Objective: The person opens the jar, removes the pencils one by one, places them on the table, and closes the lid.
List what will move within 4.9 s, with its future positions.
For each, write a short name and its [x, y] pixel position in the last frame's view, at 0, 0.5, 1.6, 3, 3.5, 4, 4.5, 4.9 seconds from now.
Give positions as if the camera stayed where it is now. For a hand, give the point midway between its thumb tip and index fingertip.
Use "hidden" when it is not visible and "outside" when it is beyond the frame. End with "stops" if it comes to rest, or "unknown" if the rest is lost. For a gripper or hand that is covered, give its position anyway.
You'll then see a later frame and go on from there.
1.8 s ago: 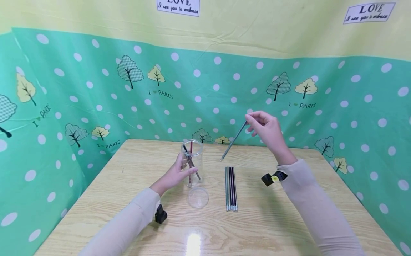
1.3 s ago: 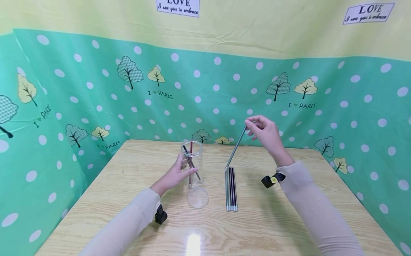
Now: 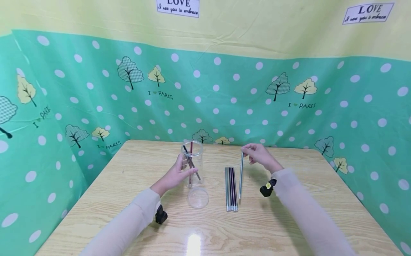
green striped pencil: [241, 176] [239, 184] [238, 189] stops
right hand: [240, 150] [237, 160] [233, 168] [233, 168] [234, 168] [235, 165] [227, 154] [213, 147]

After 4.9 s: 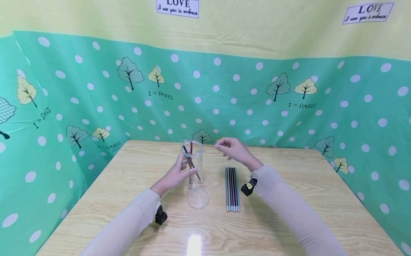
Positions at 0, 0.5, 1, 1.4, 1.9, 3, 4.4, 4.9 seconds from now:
black pencil: [189, 169] [189, 169] [189, 169] [189, 169] [189, 168] [189, 163] [197, 148] [202, 143]
right hand: [213, 147] [199, 146] [186, 152] [182, 152] [181, 153] [183, 149] [201, 129] [208, 122]

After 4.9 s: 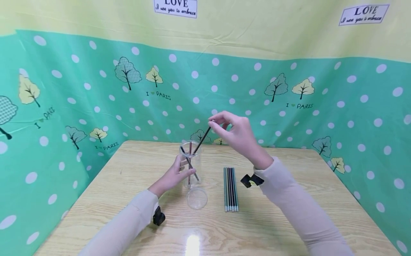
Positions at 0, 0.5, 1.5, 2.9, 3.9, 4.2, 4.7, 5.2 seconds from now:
black pencil: [200, 143] [206, 137] [219, 137] [236, 160] [239, 186] [239, 189] stops
right hand: [207, 123] [215, 118] [226, 114] [233, 131] [235, 162] [235, 168] stops

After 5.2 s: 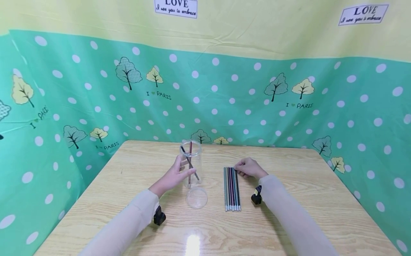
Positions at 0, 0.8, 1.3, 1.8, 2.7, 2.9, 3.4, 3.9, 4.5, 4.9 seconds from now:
right hand: [233, 169] [233, 168] [229, 158] [220, 151] [195, 147] [190, 147] [183, 147] [180, 147] stops

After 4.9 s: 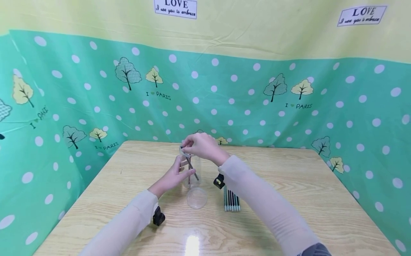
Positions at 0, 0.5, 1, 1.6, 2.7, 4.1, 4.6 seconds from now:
dark striped pencil: [190, 164] [190, 164] [191, 164] [192, 160] [197, 142] [212, 127] [218, 125]
right hand: [179, 150] [180, 149] [180, 149] [182, 146] [195, 127] [224, 107] [233, 103]

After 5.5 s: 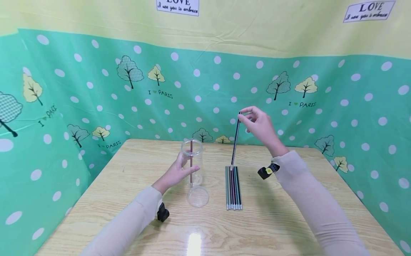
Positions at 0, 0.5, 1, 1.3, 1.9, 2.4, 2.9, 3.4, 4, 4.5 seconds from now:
dark striped pencil: [236, 141] [242, 152] [244, 167] [246, 175] [245, 182] [243, 188] stops
right hand: [237, 114] [239, 126] [240, 140] [241, 150] [240, 160] [239, 165] [238, 168] [239, 170] [238, 168] [238, 167]

